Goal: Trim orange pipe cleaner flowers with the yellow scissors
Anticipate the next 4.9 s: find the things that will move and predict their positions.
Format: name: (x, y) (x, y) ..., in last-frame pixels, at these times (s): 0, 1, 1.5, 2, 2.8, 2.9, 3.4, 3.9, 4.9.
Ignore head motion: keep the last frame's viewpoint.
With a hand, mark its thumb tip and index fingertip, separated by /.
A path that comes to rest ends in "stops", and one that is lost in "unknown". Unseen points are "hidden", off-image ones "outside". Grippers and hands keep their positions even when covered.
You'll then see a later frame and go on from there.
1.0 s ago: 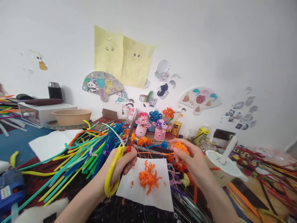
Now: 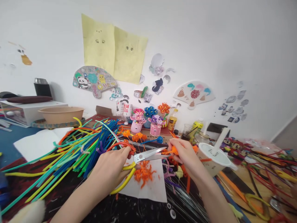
left hand: (134, 165)/(128, 161) (130, 166)/(124, 170) (137, 169)/(129, 164) (135, 169)/(128, 163) (137, 170)/(126, 169) (138, 170)/(127, 169) (136, 168)/(126, 168) (137, 170)/(128, 168) (140, 174)/(130, 171)

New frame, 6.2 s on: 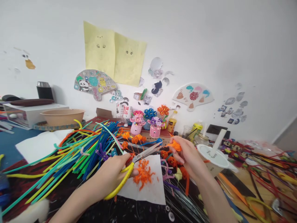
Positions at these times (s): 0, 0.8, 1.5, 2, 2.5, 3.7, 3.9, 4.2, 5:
yellow-handled scissors: (134, 161) (135, 164) (135, 164) (136, 164) (132, 157) (134, 163) (130, 159) (127, 154) (131, 158)
orange pipe cleaner flower: (175, 146) (176, 146) (176, 146) (176, 146) (174, 148) (166, 154) (165, 151) (165, 147) (169, 149)
left hand: (134, 169)/(128, 172) (139, 175)/(130, 176) (140, 176)/(129, 173) (139, 175)/(128, 175) (137, 163)/(129, 167) (145, 167)/(132, 176) (141, 164)/(131, 175) (139, 159)/(127, 174) (132, 160)/(124, 163)
right hand: (173, 137)/(172, 145) (173, 136)/(171, 145) (174, 135)/(172, 145) (174, 136)/(172, 145) (170, 138)/(170, 148) (164, 139)/(158, 149) (163, 146)/(158, 139) (161, 151)/(159, 148) (165, 141)/(169, 154)

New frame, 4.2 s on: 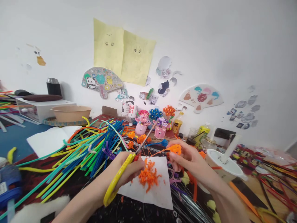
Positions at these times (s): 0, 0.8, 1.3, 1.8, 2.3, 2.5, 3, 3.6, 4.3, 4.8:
yellow-handled scissors: (136, 154) (138, 158) (140, 161) (141, 160) (138, 157) (137, 157) (140, 160) (139, 159) (140, 161) (141, 161)
orange pipe cleaner flower: (175, 149) (178, 152) (183, 153) (185, 153) (184, 153) (181, 155) (182, 151) (183, 153) (186, 153) (186, 152)
left hand: (148, 161)/(135, 175) (139, 161)/(131, 162) (144, 168)/(133, 169) (142, 168)/(134, 170) (139, 164)/(132, 166) (139, 163)/(133, 164) (143, 163)/(134, 166) (143, 163)/(132, 165) (145, 165)/(132, 168) (144, 167)/(132, 169)
right hand: (171, 154)/(168, 150) (174, 143)/(178, 157) (180, 145)/(181, 159) (182, 145)/(180, 156) (180, 144)/(182, 158) (177, 146)/(180, 159) (179, 142)/(177, 154) (180, 145)/(180, 157) (182, 145)/(182, 157) (182, 144)/(183, 156)

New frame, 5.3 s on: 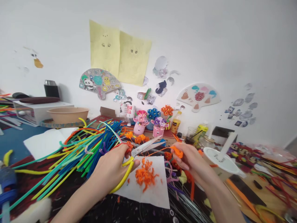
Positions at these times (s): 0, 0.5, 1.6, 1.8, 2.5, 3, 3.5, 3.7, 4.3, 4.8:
yellow-handled scissors: (132, 155) (134, 154) (136, 159) (136, 158) (137, 160) (137, 159) (137, 161) stops
left hand: (135, 160)/(128, 160) (138, 158)/(128, 161) (140, 163)/(128, 166) (141, 164)/(128, 167) (144, 166)/(128, 168) (136, 169)/(129, 167) (138, 168)/(129, 169) (138, 168)/(130, 169) (137, 171)/(130, 168) (139, 169)/(132, 170)
right hand: (174, 143)/(175, 156) (175, 140)/(174, 150) (176, 143)/(176, 155) (177, 144)/(176, 155) (177, 143)/(179, 156) (175, 144)/(176, 156) stops

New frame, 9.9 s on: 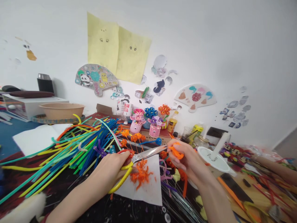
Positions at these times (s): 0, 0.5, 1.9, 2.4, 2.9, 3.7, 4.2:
orange pipe cleaner flower: (176, 152) (174, 152) (170, 151) (169, 151) stops
right hand: (172, 145)/(170, 152) (169, 145)/(168, 154) (167, 143)/(169, 150) stops

